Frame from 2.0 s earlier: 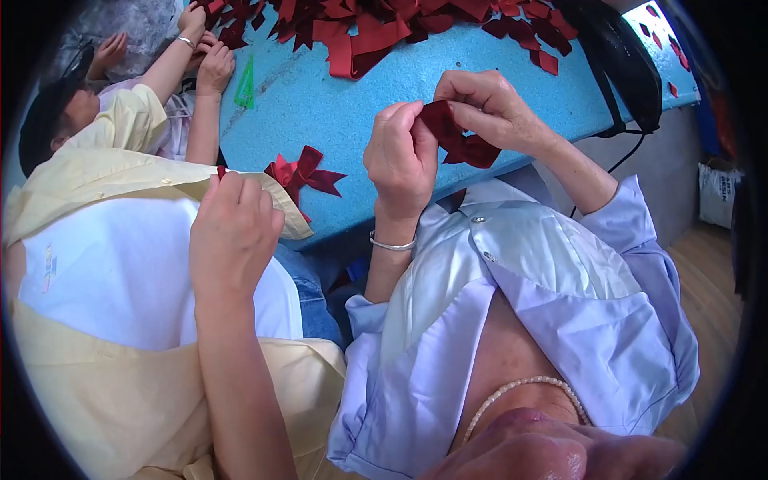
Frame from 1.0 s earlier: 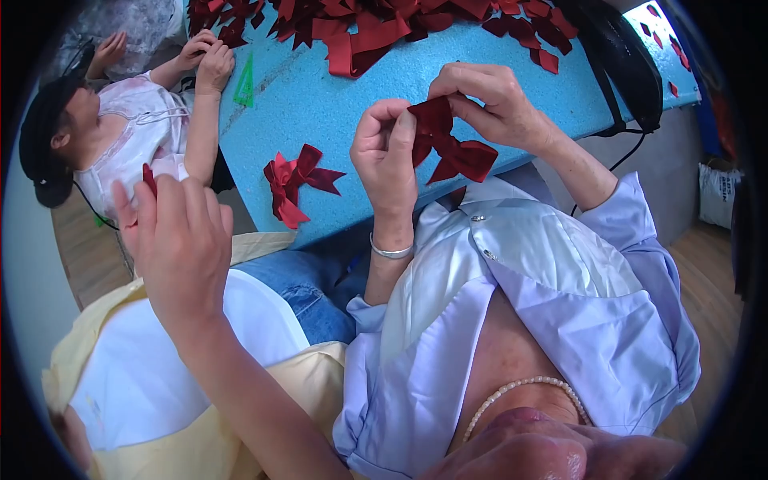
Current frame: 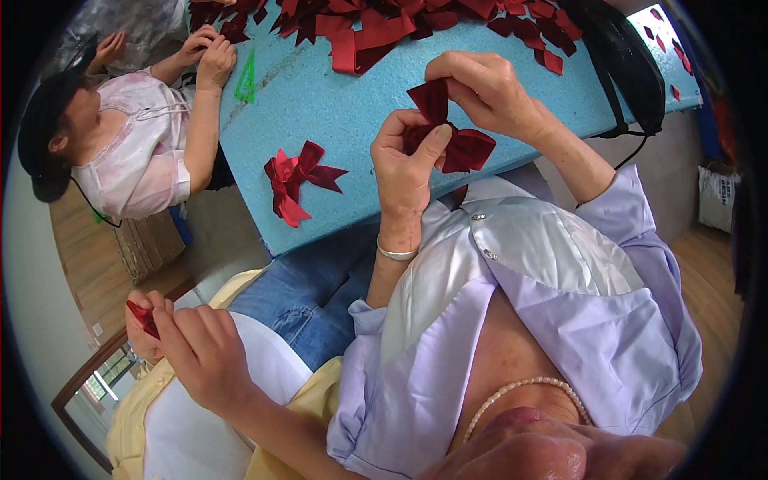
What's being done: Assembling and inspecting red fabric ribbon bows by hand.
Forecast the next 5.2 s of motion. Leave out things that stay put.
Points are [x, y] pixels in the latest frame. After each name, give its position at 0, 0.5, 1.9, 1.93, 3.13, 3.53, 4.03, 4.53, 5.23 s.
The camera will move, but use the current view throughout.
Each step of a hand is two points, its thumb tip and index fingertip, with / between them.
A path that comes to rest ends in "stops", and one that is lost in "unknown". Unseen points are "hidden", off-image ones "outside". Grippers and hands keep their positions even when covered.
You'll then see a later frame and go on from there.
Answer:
dark red velvet ribbon bow: [448, 127] [434, 119] [439, 113] [441, 111] [430, 104] [429, 111] [445, 121] [439, 112] [443, 126]
left hand: [449, 130]/[434, 126] [433, 121]/[419, 109] [417, 113]/[414, 105] [414, 111]/[412, 103] [408, 104]/[419, 114] [396, 104]/[410, 107] [421, 110]/[425, 109] [414, 112]/[411, 107] [449, 141]/[429, 116]
right hand: [449, 86]/[438, 76] [462, 109]/[465, 112] [453, 111]/[453, 102] [454, 110]/[453, 101] [449, 115]/[448, 91] [460, 124]/[448, 103] [436, 102]/[435, 97] [467, 103]/[459, 98] [478, 119]/[478, 110]

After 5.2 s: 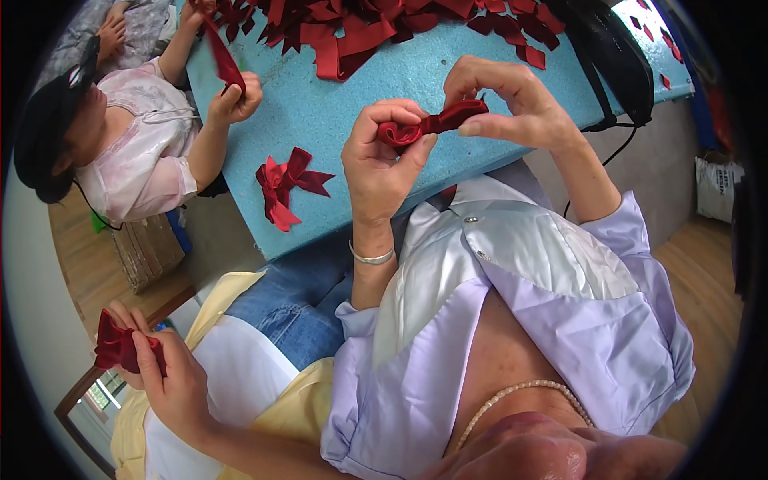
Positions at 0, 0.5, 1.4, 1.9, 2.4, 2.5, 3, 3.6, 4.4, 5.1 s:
dark red velvet ribbon bow: [428, 124] [428, 122] [428, 114] [435, 120] [432, 122] [427, 121] [431, 121] [420, 115] [409, 117] [415, 127]
left hand: [435, 139]/[413, 114] [433, 136]/[407, 113] [431, 130]/[409, 110] [439, 133]/[418, 116] [437, 132]/[421, 116] [434, 131]/[420, 117] [437, 128]/[427, 120] [412, 110]/[407, 106] [366, 124]/[350, 115] [412, 125]/[404, 125]
right hand: [461, 114]/[463, 106] [455, 115]/[455, 110] [467, 106]/[440, 71] [467, 94]/[440, 70] [459, 104]/[450, 97] [460, 101]/[451, 97] [464, 102]/[453, 96] [442, 117]/[442, 111] [427, 103]/[422, 101] [394, 114]/[397, 102]

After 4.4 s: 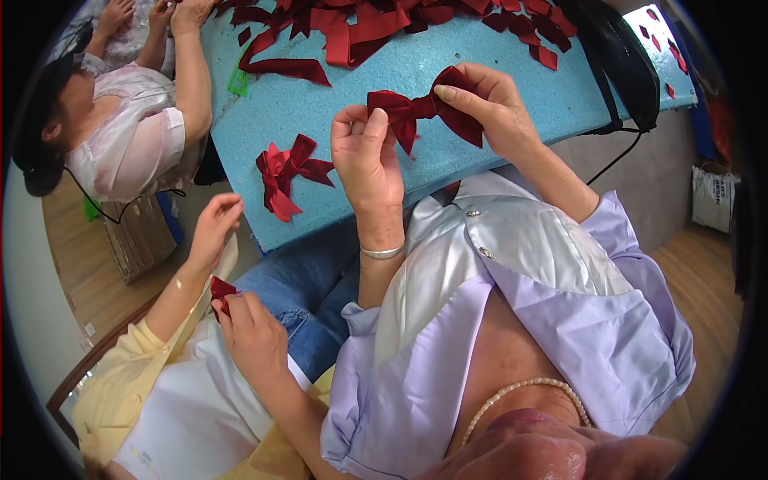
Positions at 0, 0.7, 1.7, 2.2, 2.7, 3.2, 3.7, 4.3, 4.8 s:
dark red velvet ribbon bow: [425, 107] [430, 117] [392, 130] [402, 126] [407, 123] [413, 124] [403, 123] stops
left hand: [380, 111]/[362, 102] [427, 115]/[418, 115] [377, 146]/[359, 135] [413, 151]/[397, 129] [421, 150]/[412, 128] [425, 154]/[417, 128] [418, 152]/[409, 124] [400, 156]/[390, 131] [401, 151]/[394, 136]
right hand: [443, 94]/[437, 91] [410, 102]/[413, 91] [441, 106]/[432, 81] [453, 133]/[441, 113] [436, 109]/[420, 88] [441, 109]/[437, 99] [447, 108]/[438, 91] [465, 137]/[447, 118] [458, 141]/[444, 122]

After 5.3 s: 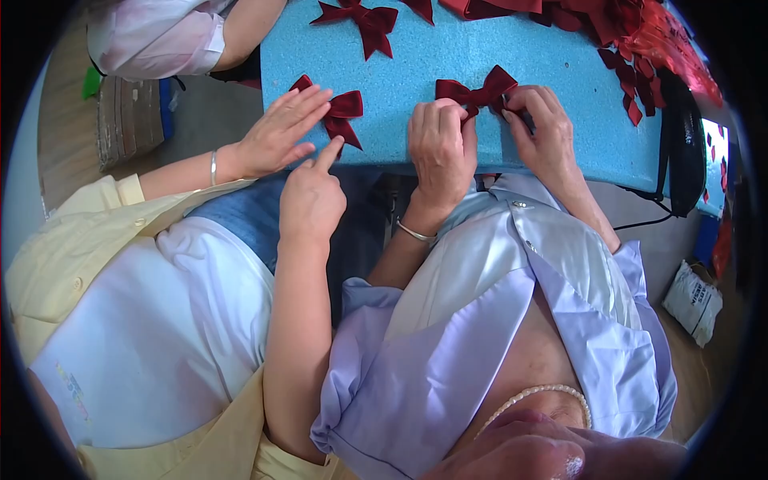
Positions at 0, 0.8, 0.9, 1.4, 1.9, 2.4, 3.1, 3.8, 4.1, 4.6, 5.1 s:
dark red velvet ribbon bow: [475, 97] [455, 104] [443, 102] [453, 96] [479, 115] [487, 112] [493, 111] [493, 119] [487, 120] [465, 94] [485, 106]
left hand: [469, 120]/[462, 113] [445, 115]/[422, 105] [431, 113]/[409, 104] [414, 106]/[418, 99] [456, 106]/[452, 104] [468, 111]/[459, 105] [470, 101]/[462, 96] [493, 117]/[476, 104] [494, 122]/[479, 108] [478, 108]/[478, 111] [474, 106]/[462, 89]
right hand: [509, 113]/[513, 100] [476, 109]/[471, 106] [467, 110]/[462, 108] [478, 103]/[471, 107] [490, 116]/[486, 110] [495, 113]/[497, 115] [500, 118]/[504, 119] [502, 111]/[503, 94] [492, 117]/[494, 104] [501, 102]/[495, 99] [521, 87]/[510, 88]

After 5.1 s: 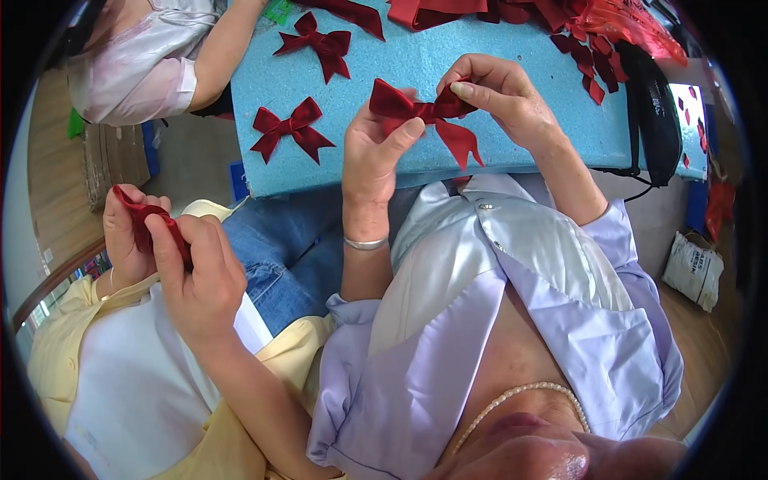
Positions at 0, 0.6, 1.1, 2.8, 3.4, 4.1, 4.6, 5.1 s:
dark red velvet ribbon bow: [425, 112] [436, 105] [445, 101] [427, 94] [442, 97] [444, 100] [436, 98] [430, 94]
left hand: [412, 113]/[400, 98] [431, 105]/[420, 94] [442, 110]/[434, 94] [430, 105]/[409, 92] [449, 112]/[423, 99] [453, 117]/[429, 106] [448, 113]/[419, 104] [439, 110]/[413, 98]
right hand: [458, 85]/[448, 88] [463, 103]/[457, 80] [476, 113]/[473, 92] [469, 111]/[468, 97] [471, 91]/[465, 103] [471, 91]/[464, 99] [466, 89]/[461, 94] [459, 96]/[457, 96]

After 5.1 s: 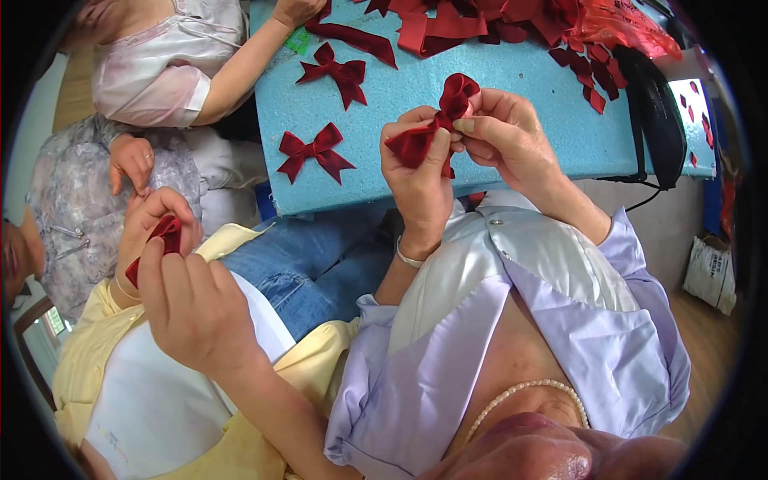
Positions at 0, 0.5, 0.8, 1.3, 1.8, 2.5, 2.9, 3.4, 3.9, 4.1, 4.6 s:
dark red velvet ribbon bow: [440, 121] [439, 124] [463, 130] [466, 135] [474, 140] [477, 126] [469, 123] stops
left hand: [449, 135]/[425, 125] [448, 138]/[425, 125] [472, 141]/[451, 121] [459, 145]/[443, 108] [465, 142]/[461, 99] [443, 119]/[455, 104] [463, 125]/[457, 111] [472, 126]/[460, 116] [474, 125]/[457, 118] [472, 125]/[456, 120] [471, 128]/[457, 125]
right hand: [465, 122]/[464, 122] [477, 100]/[478, 80] [474, 106]/[477, 107] [503, 105]/[480, 82] [489, 153]/[468, 128] [491, 106]/[488, 107] [491, 108]/[487, 99] [491, 111]/[486, 110] [485, 109]/[482, 115] [484, 110]/[481, 116] unknown

